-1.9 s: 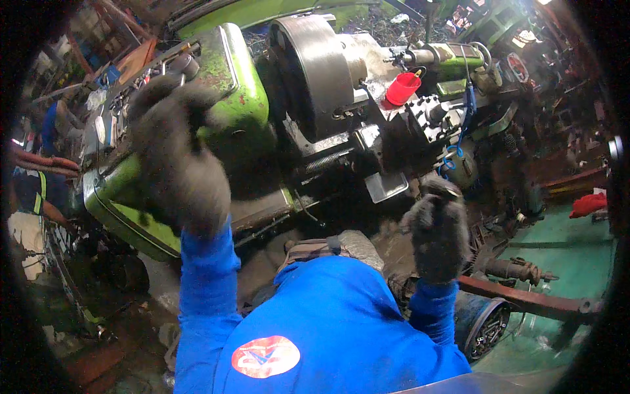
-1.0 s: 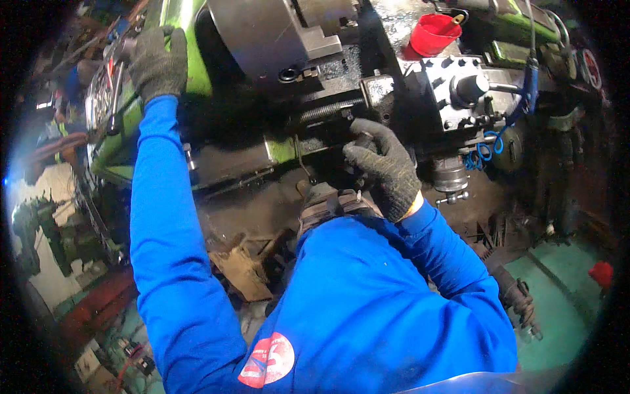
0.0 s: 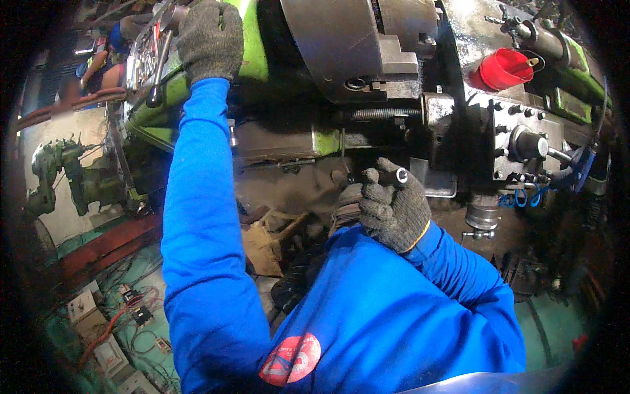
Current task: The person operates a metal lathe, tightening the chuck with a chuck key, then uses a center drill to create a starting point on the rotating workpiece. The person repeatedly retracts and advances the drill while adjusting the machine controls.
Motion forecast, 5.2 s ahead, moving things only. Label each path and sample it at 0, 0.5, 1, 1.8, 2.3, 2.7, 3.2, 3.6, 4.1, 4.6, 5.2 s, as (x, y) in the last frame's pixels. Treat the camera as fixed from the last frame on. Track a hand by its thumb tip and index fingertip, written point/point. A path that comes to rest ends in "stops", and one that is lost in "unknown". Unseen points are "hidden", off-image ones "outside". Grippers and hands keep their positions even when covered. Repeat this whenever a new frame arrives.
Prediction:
short steel sleeve: (394, 177) (395, 164) (392, 142) hidden hidden hidden hidden hidden hidden hidden hidden
left hand: (233, 7)/(222, 5) (232, 10)/(221, 10) (229, 12)/(220, 10) (214, 22)/(214, 21) (221, 12)/(216, 17) (226, 12)/(223, 16) (239, 0)/outside (323, 99)/(326, 80) (436, 232)/(440, 221) (454, 273)/(459, 262) (416, 228)/(417, 216)
right hand: (390, 163)/(380, 174) (388, 148)/(379, 164) (398, 154)/(387, 140) (377, 194)/(390, 151) unknown

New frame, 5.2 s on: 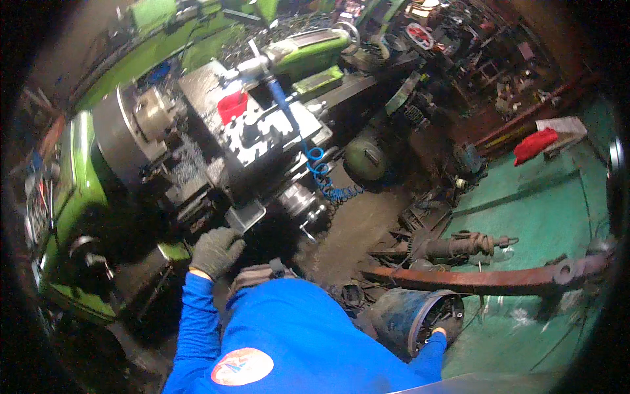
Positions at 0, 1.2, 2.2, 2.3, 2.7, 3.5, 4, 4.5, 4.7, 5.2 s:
short steel sleeve: hidden hidden (193, 222) (194, 220) (214, 217) (203, 218) (177, 229) (176, 246) (174, 244) (177, 225)
left hand: (242, 243)/(238, 237) (219, 238)/(217, 230) (200, 239)/(189, 221) (202, 234)/(191, 220) (225, 221)/(211, 206) (208, 222)/(195, 208) (175, 238)/(160, 222) (173, 257)/(167, 237) (173, 254)/(169, 233) (179, 244)/(174, 221)
right hand: (447, 319)/(456, 315) (326, 214)/(324, 205) (182, 235)/(184, 217) (193, 222)/(194, 207) (222, 210)/(217, 209) (211, 225)/(206, 216) (182, 234)/(181, 218) (170, 258)/(171, 240) (165, 257)/(167, 237) (168, 240)/(176, 221)

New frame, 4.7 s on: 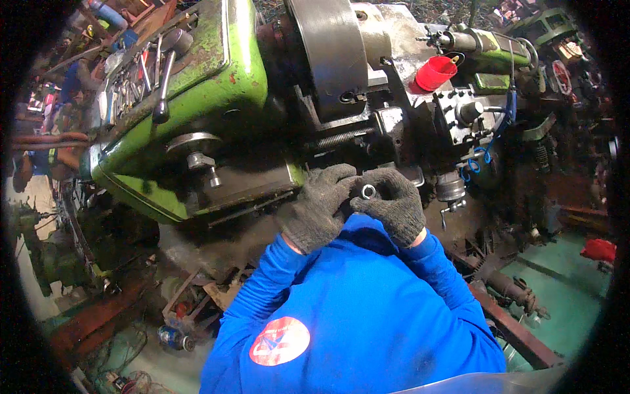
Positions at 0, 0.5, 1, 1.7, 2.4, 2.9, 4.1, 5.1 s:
short steel sleeve: (366, 192) (375, 171) (386, 144) (405, 149) (420, 154) (395, 129) (398, 144) (399, 95)
long T-handle chuck key: (251, 209) (251, 209) (251, 209) (251, 209) (253, 210) (219, 244) outside outside
left hand: (350, 199)/(361, 176) (363, 191)/(370, 164) (371, 178)/(363, 153) (263, 213)/(259, 210) (245, 200)/(249, 196) (197, 228)/(207, 221) outside outside
right hand: (354, 205)/(361, 181) (363, 186)/(377, 167) (374, 150)/(381, 138) (415, 135)/(417, 119) (420, 140)/(418, 136) (392, 127)/(388, 127) (396, 143)/(387, 143) (396, 95)/(391, 90)

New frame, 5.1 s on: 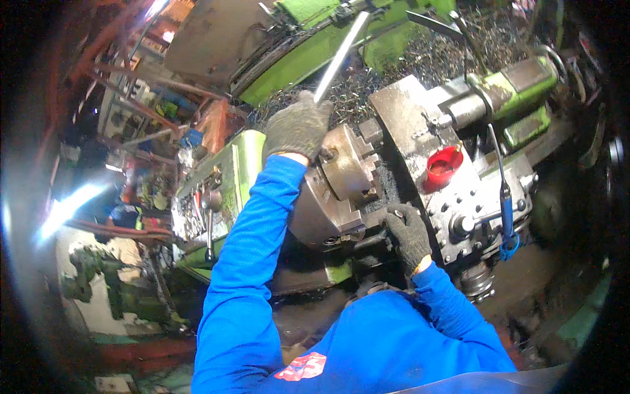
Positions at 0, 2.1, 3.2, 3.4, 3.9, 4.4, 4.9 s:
short steel sleeve: (397, 215) (397, 155) (384, 158) (380, 159) (381, 160) (378, 156) (384, 154)
long T-handle chuck key: (317, 100) (344, 117) (337, 105) (338, 105) (340, 106) (337, 117) (320, 155)
left hand: (330, 104)/(308, 106) (335, 136)/(331, 120) (330, 122)/(321, 112) (328, 125)/(321, 112) (332, 124)/(324, 110) (340, 128)/(327, 119) (327, 118)/(314, 106)
right hand: (390, 218)/(391, 209) (401, 149)/(411, 142) (392, 161)/(393, 150) (389, 165)/(389, 152) (389, 161)/(388, 153) (386, 154)/(388, 143) (393, 148)/(392, 141)

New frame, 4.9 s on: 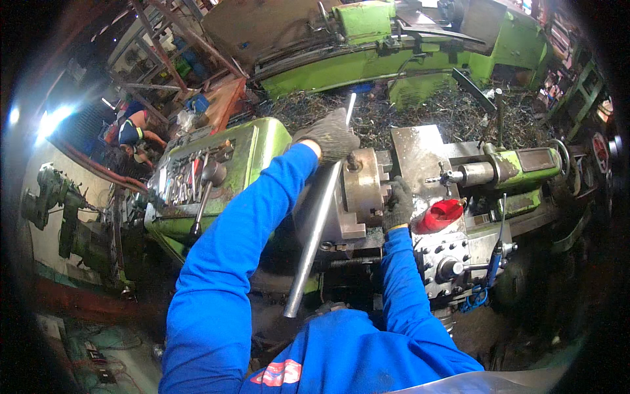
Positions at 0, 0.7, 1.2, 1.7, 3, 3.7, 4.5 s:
long T-handle chuck key: (335, 169) (338, 140) (333, 145) (305, 143) (330, 122) (334, 125) (368, 147)
left hand: (355, 138)/(343, 122) (356, 142)/(346, 129) (357, 144)/(350, 132) (365, 145)/(366, 132) (387, 150)/(370, 120) (367, 159)/(358, 141) (358, 124)/(345, 131)
right hand: (398, 184)/(398, 177) (401, 188)/(399, 178) (396, 186)/(396, 178) (409, 187)/(400, 184) (391, 85)/(391, 73) (407, 115)/(402, 114) (398, 180)/(396, 178)

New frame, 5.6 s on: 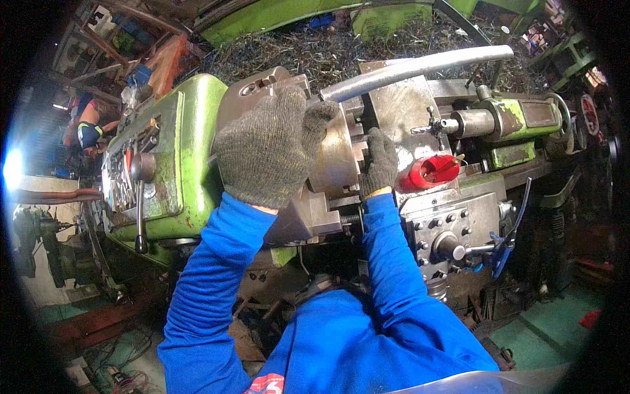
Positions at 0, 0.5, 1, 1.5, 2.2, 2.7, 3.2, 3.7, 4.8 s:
short steel sleeve: (360, 139) (364, 138) (366, 138) (370, 137) (368, 146) (366, 154) stops
long T-handle chuck key: (337, 94) (335, 83) (335, 70) (340, 73) (295, 96) (295, 82) (313, 52) (323, 40) (354, 72)
round steel lathe chuck: (310, 167) (310, 167) (310, 167) (310, 167) (288, 196) (270, 125) (287, 103) (320, 126) (314, 166)
left hand: (317, 118)/(299, 103) (317, 105)/(301, 93) (307, 95)/(303, 87) (317, 78)/(303, 78) (368, 173)/(360, 152) (342, 141)/(321, 91) (335, 89)/(321, 79) (339, 113)/(324, 86) (326, 90)/(313, 84)
right hand: (375, 135)/(372, 131) (386, 136)/(379, 132) (389, 134)/(380, 133) (389, 134)/(379, 131) (414, 127)/(405, 131) outside (308, 58)/(300, 44) (317, 45)/(309, 38) (460, 81)/(472, 67)

